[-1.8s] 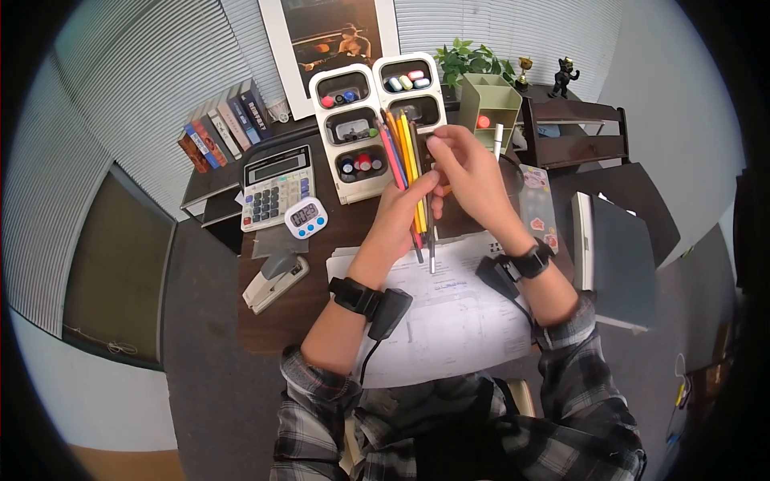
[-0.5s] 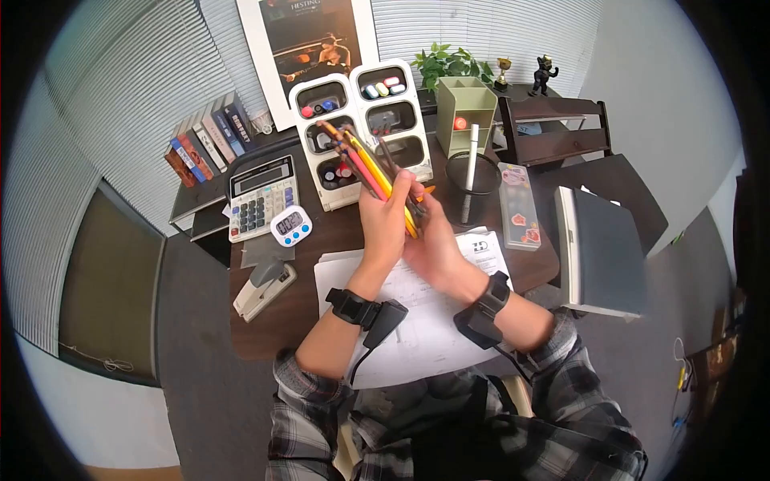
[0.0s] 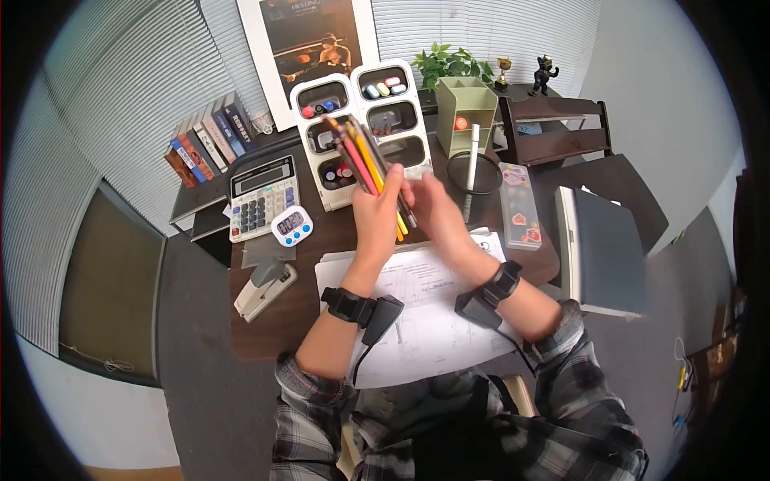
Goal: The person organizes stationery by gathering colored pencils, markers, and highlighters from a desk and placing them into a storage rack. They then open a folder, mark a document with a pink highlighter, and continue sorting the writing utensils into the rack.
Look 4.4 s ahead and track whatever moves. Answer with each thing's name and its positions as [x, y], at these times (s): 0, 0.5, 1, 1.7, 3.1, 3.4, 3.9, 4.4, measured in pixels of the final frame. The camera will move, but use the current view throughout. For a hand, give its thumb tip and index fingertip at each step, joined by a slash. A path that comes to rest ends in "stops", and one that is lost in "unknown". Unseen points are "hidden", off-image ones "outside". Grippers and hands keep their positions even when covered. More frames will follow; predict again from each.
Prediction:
bunch of colored pencils: [377, 177] [401, 185] [404, 188] [401, 192] [399, 187] [401, 188] [391, 181] [404, 181]
left hand: [397, 169]/[402, 174] [421, 186]/[425, 188] [420, 188]/[424, 185] [413, 186]/[414, 176] [413, 181]/[421, 185] [415, 181]/[421, 184] [399, 169]/[401, 171] [413, 176]/[418, 182]
right hand: [429, 177]/[405, 188] [407, 161]/[394, 179] [418, 162]/[404, 183] [421, 162]/[414, 171] [422, 162]/[412, 186] [432, 158]/[417, 178] [428, 157]/[422, 167] [440, 145]/[432, 155]

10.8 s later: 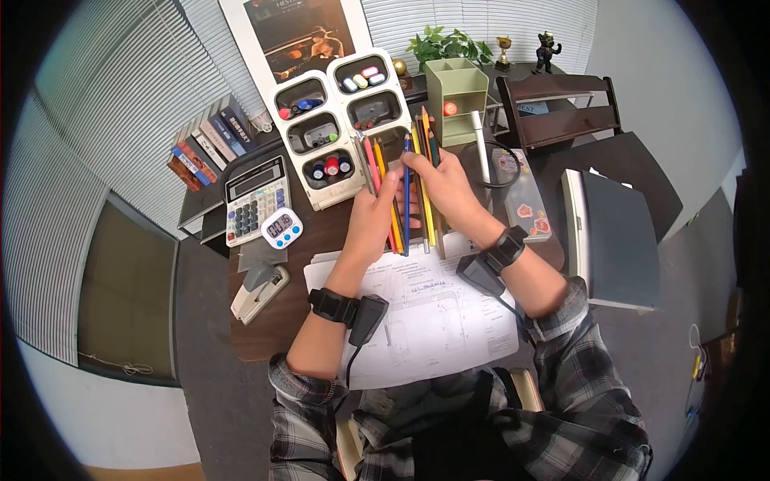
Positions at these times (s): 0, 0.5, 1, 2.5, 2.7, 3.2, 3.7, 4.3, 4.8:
left hand: [394, 172]/[409, 181] [402, 178]/[411, 181] [397, 174]/[413, 184] [403, 182]/[415, 185] [404, 181]/[417, 184] [404, 180]/[417, 192] [409, 185]/[414, 202] [375, 165]/[405, 192] [391, 170]/[415, 187]
right hand: [405, 157]/[403, 167] [399, 158]/[402, 166] [407, 153]/[408, 165] [399, 163]/[402, 174] [397, 166]/[404, 178] [400, 164]/[402, 167] [396, 171]/[401, 178] [399, 161]/[398, 169] [402, 157]/[405, 167]

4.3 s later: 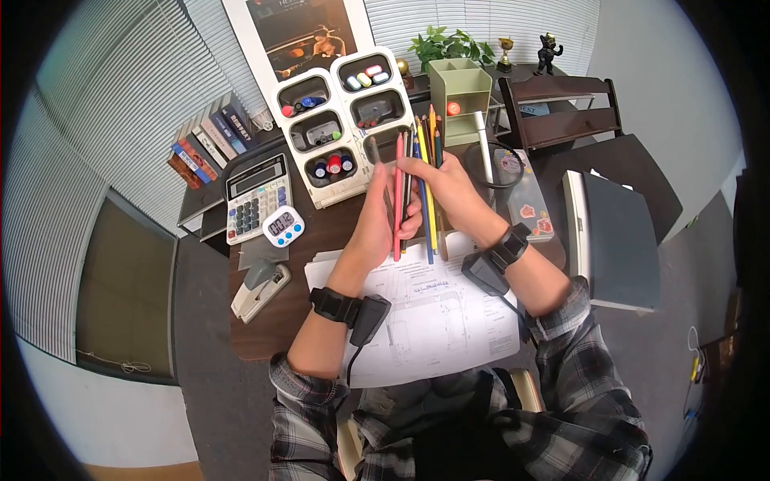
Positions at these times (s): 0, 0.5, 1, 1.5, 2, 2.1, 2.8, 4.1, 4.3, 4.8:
bunch of colored pencils: [420, 189] [423, 186] [422, 185] [420, 185] [418, 186] [418, 187] [410, 188] [407, 189] [402, 190] [409, 194]
left hand: [379, 164]/[408, 191] [395, 169]/[419, 186] [407, 177]/[417, 185] [423, 188]/[421, 189] [423, 192]/[419, 192] [425, 193]/[420, 190] [411, 185]/[412, 188] [406, 181]/[409, 191] [392, 173]/[394, 186] [424, 186]/[420, 190]
right hand: [403, 160]/[402, 168] [407, 155]/[408, 166] [407, 153]/[407, 165] [408, 150]/[405, 161] [413, 144]/[403, 157] [413, 143]/[403, 158] [412, 146]/[410, 164] [420, 141]/[413, 162] stops

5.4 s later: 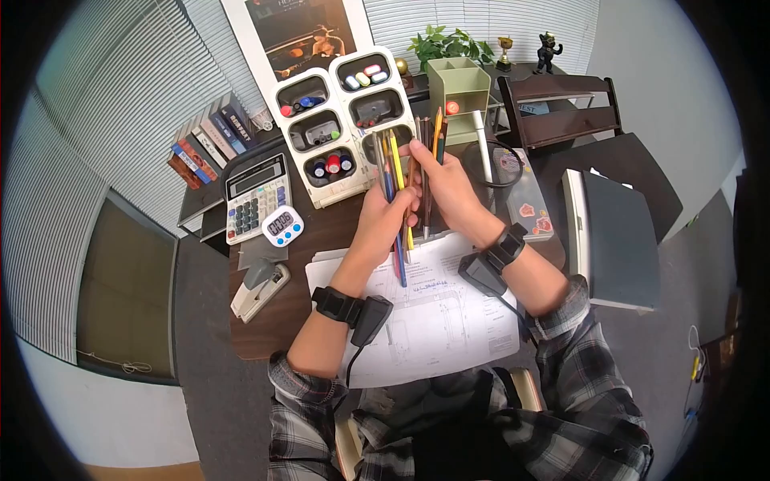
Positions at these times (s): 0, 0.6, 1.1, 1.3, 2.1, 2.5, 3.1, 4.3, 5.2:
bunch of colored pencils: [408, 192] [405, 193] [405, 194] [405, 194] [406, 194] [406, 194] [405, 196] [403, 197] [381, 186]
left hand: [416, 186]/[416, 182] [421, 191]/[413, 186] [418, 191]/[414, 188] [419, 190]/[414, 188] [412, 190]/[410, 182] [411, 188]/[411, 180] [416, 191]/[415, 190] [420, 191]/[419, 186] [390, 172]/[394, 169]
right hand: [414, 143]/[399, 158] [421, 138]/[410, 163] [415, 143]/[397, 156] [415, 144]/[398, 155] [418, 143]/[400, 148] [418, 140]/[399, 155] [418, 142]/[398, 163] [415, 145]/[402, 176] [399, 155]/[383, 176]

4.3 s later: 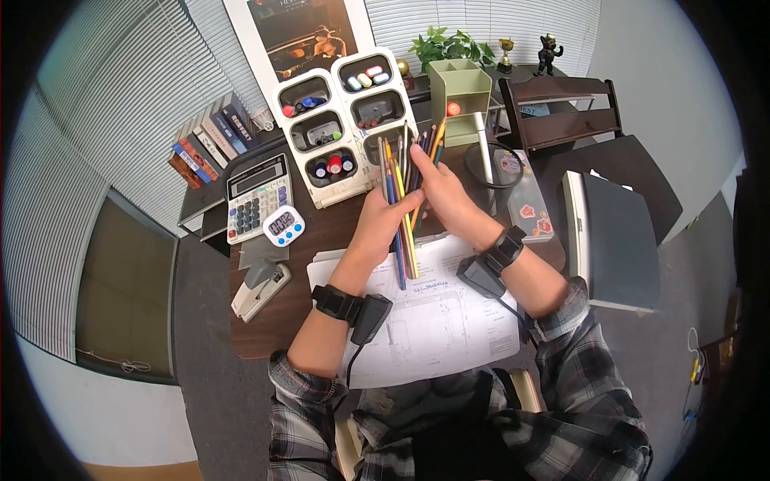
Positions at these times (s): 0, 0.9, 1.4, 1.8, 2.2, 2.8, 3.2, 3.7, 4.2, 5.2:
bunch of colored pencils: [404, 197] [382, 186] [329, 184] [346, 179] [338, 181] [349, 167] [405, 191] [423, 180] [418, 186] [416, 188]
left hand: [421, 192]/[420, 186] [392, 173]/[395, 170] [325, 159]/[323, 158] [362, 158]/[359, 163] [349, 156]/[349, 165] [371, 160]/[375, 172] [424, 205]/[417, 192] [335, 199]/[310, 181] [299, 226]/[282, 212] [300, 229]/[285, 209]
right hand: [417, 146]/[403, 176] [400, 156]/[384, 177] [380, 238]/[376, 232] [380, 237]/[371, 233] [381, 241]/[379, 249] [374, 227]/[374, 227] [382, 196]/[375, 191] [409, 159]/[407, 174] [400, 167]/[398, 179] [396, 171]/[398, 183]

